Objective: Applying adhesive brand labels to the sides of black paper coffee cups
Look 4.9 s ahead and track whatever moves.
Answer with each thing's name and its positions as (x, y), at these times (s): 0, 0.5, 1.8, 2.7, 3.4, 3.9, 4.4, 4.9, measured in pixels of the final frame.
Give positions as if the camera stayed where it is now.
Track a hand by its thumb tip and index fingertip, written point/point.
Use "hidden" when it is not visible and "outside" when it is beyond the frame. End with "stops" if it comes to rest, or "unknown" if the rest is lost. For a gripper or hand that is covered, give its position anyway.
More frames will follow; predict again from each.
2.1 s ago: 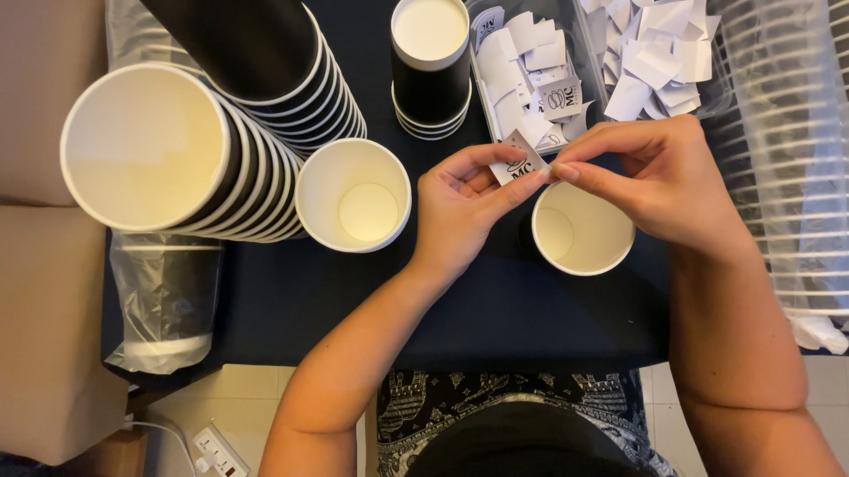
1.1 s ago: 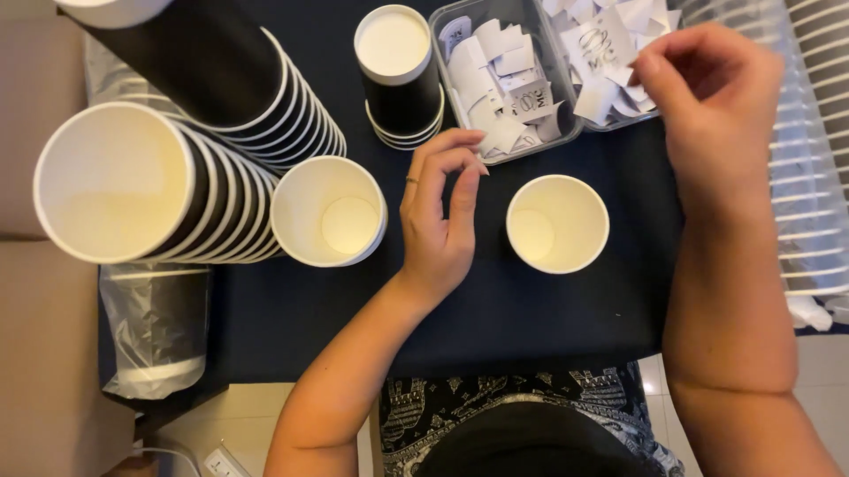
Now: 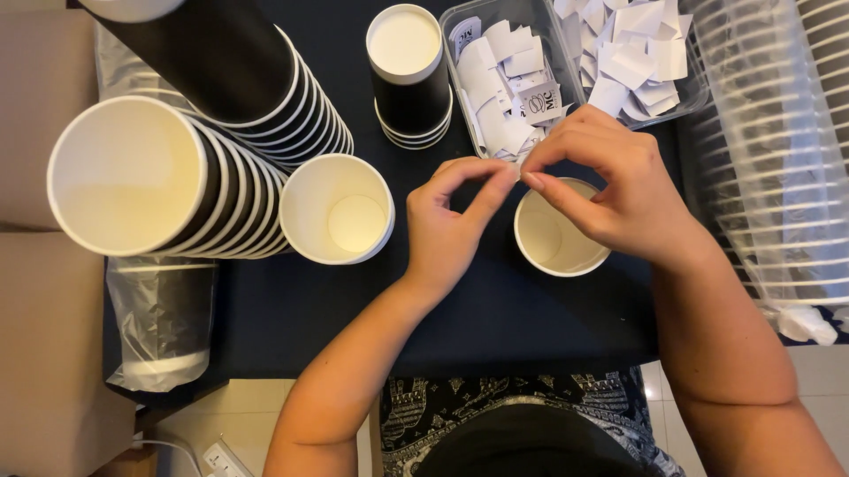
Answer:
black paper cup: (560, 231) (560, 231) (548, 203) (495, 145) (513, 171) (518, 175) stops
white MC logo label: (520, 162) (509, 146) (643, 32) (629, 112) (572, 180) (540, 193) stops
left hand: (508, 175)/(509, 169) (483, 167)/(485, 161) (538, 212)/(532, 148) (493, 193)/(513, 145) (515, 181)/(500, 137) (490, 171)/(484, 138) (510, 184)/(484, 143) (520, 188)/(486, 144)
right hand: (524, 175)/(528, 176) (661, 57)/(659, 75) (660, 80)/(668, 58) (655, 122)/(654, 110) (586, 159)/(603, 167) (549, 179)/(569, 180) (542, 180)/(563, 184) (542, 180)/(563, 181)

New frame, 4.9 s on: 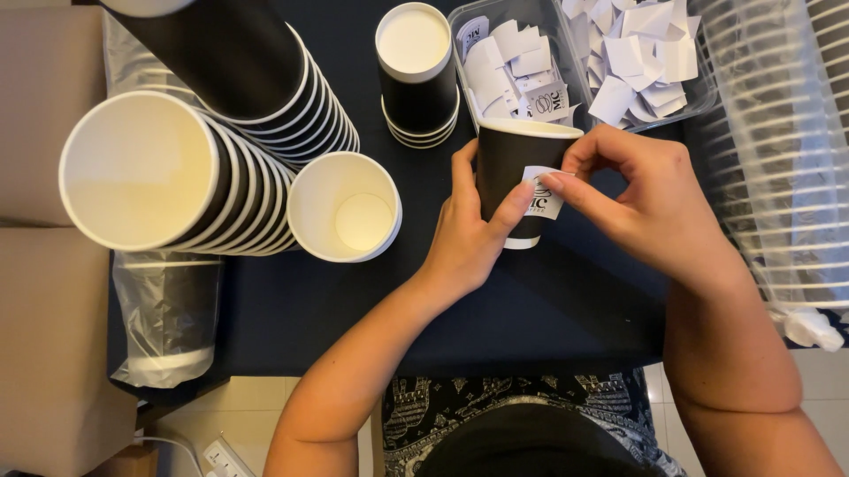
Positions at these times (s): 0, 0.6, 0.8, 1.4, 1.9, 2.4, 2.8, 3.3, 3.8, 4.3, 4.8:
black paper cup: (523, 179) (529, 186) (519, 183) (525, 181) (542, 163) (360, 164) (341, 188) stops
white MC logo label: (541, 193) (531, 189) (520, 185) (527, 190) (527, 214) (532, 159) (535, 127) (539, 96) (521, 153) (511, 172) (516, 175)
left hand: (526, 188)/(491, 144) (497, 175)/(504, 155) (474, 167)/(499, 162) (472, 176)/(486, 147) (473, 189)/(482, 130) (500, 186)/(512, 153) (530, 187)/(546, 176) (512, 184)/(529, 168) (518, 184)/(516, 151) (524, 192)/(510, 160) (531, 197)/(512, 162)
right hand: (547, 180)/(569, 182) (528, 174)/(580, 162) (522, 186)/(595, 176) (512, 176)/(577, 203) (521, 207)/(590, 90) (302, 300)/(351, 148) (515, 91)/(519, 33) (555, 82)/(560, 80) (531, 162)/(541, 153) (543, 194)/(543, 187) (551, 198)/(547, 195)

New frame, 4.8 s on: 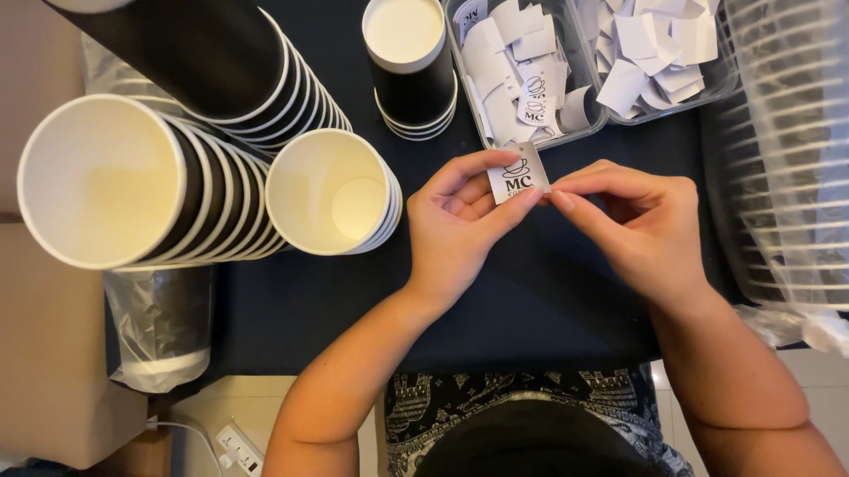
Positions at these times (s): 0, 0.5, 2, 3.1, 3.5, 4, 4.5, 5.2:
white MC logo label: (517, 175) (518, 177) (521, 178) (521, 178) (523, 178) (538, 175) (542, 153) (534, 134)
left hand: (533, 200)/(512, 160) (534, 202)/(515, 163) (536, 205)/(516, 166) (536, 205)/(516, 167) (537, 204)/(519, 167) (522, 181)/(526, 180) (512, 177)/(513, 160) (525, 209)/(481, 157)
right hand: (555, 199)/(551, 196) (556, 199)/(555, 200) (556, 200)/(557, 201) (556, 198)/(556, 201) (559, 198)/(559, 201) (558, 193)/(563, 199) (681, 82)/(672, 77) (560, 118)/(572, 120)

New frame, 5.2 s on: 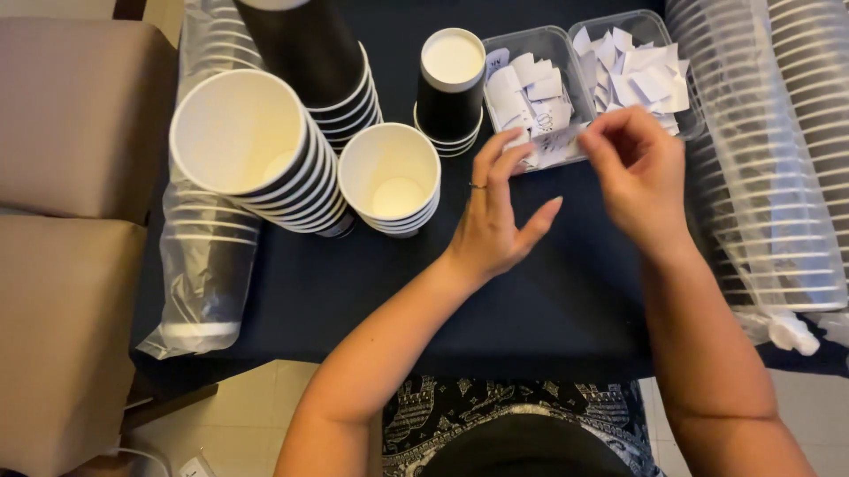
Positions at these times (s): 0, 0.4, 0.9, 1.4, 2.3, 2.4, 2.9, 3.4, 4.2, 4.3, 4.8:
black paper cup: (451, 83) (451, 83) (475, 113) (478, 107) (526, 45) (560, 15) outside (544, 138) (565, 200) (561, 204) (565, 207)
white MC logo label: (557, 143) (544, 79) outside outside hidden hidden hidden (690, 140) (626, 186) (624, 194) (590, 207)
left hand: (554, 192)/(524, 147) (515, 170)/(454, 126) (498, 143)/(430, 106) (503, 146)/(417, 104) (499, 146)/(440, 109) (501, 143)/(425, 104) (567, 208)/(572, 170) (568, 197)/(557, 169) (597, 214)/(556, 172) (581, 190)/(553, 165) (575, 183)/(559, 164)
right hand: (579, 131)/(588, 133) (430, 91)/outside (449, 132)/(500, 22) (459, 120)/outside (525, 86)/outside (584, 37)/outside outside (588, 186)/(707, 147) (651, 172)/(656, 169) (641, 181)/(653, 172) (606, 196)/(613, 189)

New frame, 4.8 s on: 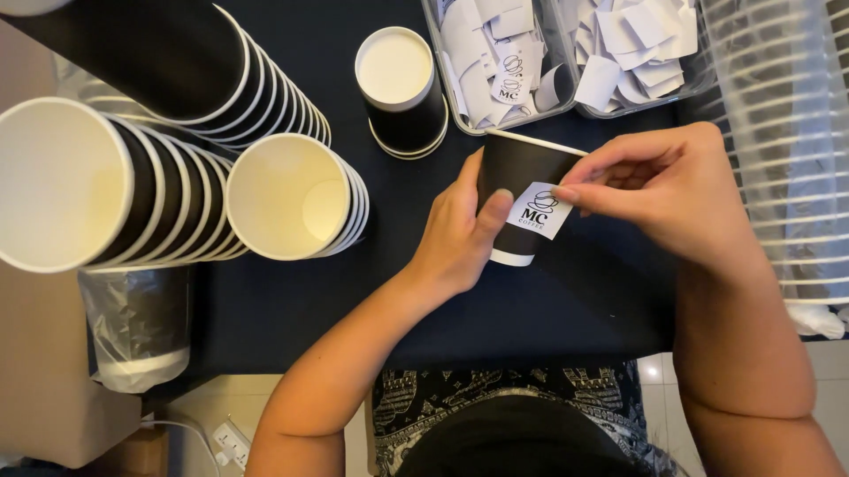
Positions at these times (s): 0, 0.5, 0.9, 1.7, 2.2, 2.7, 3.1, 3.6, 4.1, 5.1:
black paper cup: (525, 196) (526, 196) (522, 194) (519, 190) (535, 171) (364, 101) (279, 190) stops
white MC logo label: (540, 209) (543, 207) (524, 195) (519, 190) (512, 228) (316, 225) hidden hidden hidden hidden
white MC logo label: hidden hidden hidden hidden hidden hidden hidden (508, 85) (503, 131) (495, 164)
left hand: (505, 195)/(509, 149) (528, 195)/(507, 149) (489, 173)/(514, 165) (461, 165)/(492, 151) (461, 189)/(471, 127) (481, 170)/(514, 168) (491, 175)/(512, 166) (485, 176)/(504, 161) (471, 156)/(465, 128) (508, 185)/(489, 147)
right hand: (558, 196)/(567, 185) (556, 193)/(566, 182) (526, 210)/(599, 201) (505, 208)/(575, 212) (534, 216)/(588, 77) (361, 223)/(412, 9) (461, 77)/(458, 25) (507, 118)/(512, 82) (511, 157)/(507, 96) (527, 189)/(525, 186)

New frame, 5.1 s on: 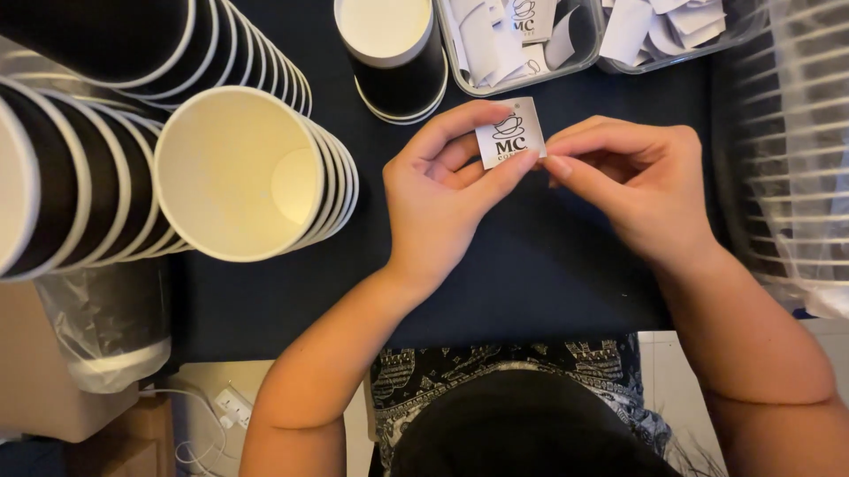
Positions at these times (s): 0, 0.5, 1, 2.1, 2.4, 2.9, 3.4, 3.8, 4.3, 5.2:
white MC logo label: (511, 134) (515, 139) (517, 140) (517, 142) (517, 142) (542, 146) (511, 114) (529, 107) (553, 126) outside
left hand: (528, 162)/(504, 114) (533, 169)/(508, 121) (534, 172)/(510, 123) (535, 176)/(510, 127) (535, 174)/(511, 128) (545, 170)/(546, 154) (464, 136)/(474, 130) (517, 157)/(503, 136) (549, 212)/(511, 150) (445, 92)/(320, 30)
right hand: (548, 165)/(544, 161) (556, 169)/(556, 169) (557, 167)/(558, 170) (555, 166)/(557, 169) (555, 166)/(556, 169) (557, 166)/(560, 172) (697, 9)/(683, 22) (625, 107)/(596, 109) (606, 94)/(610, 101) (332, 88)/outside

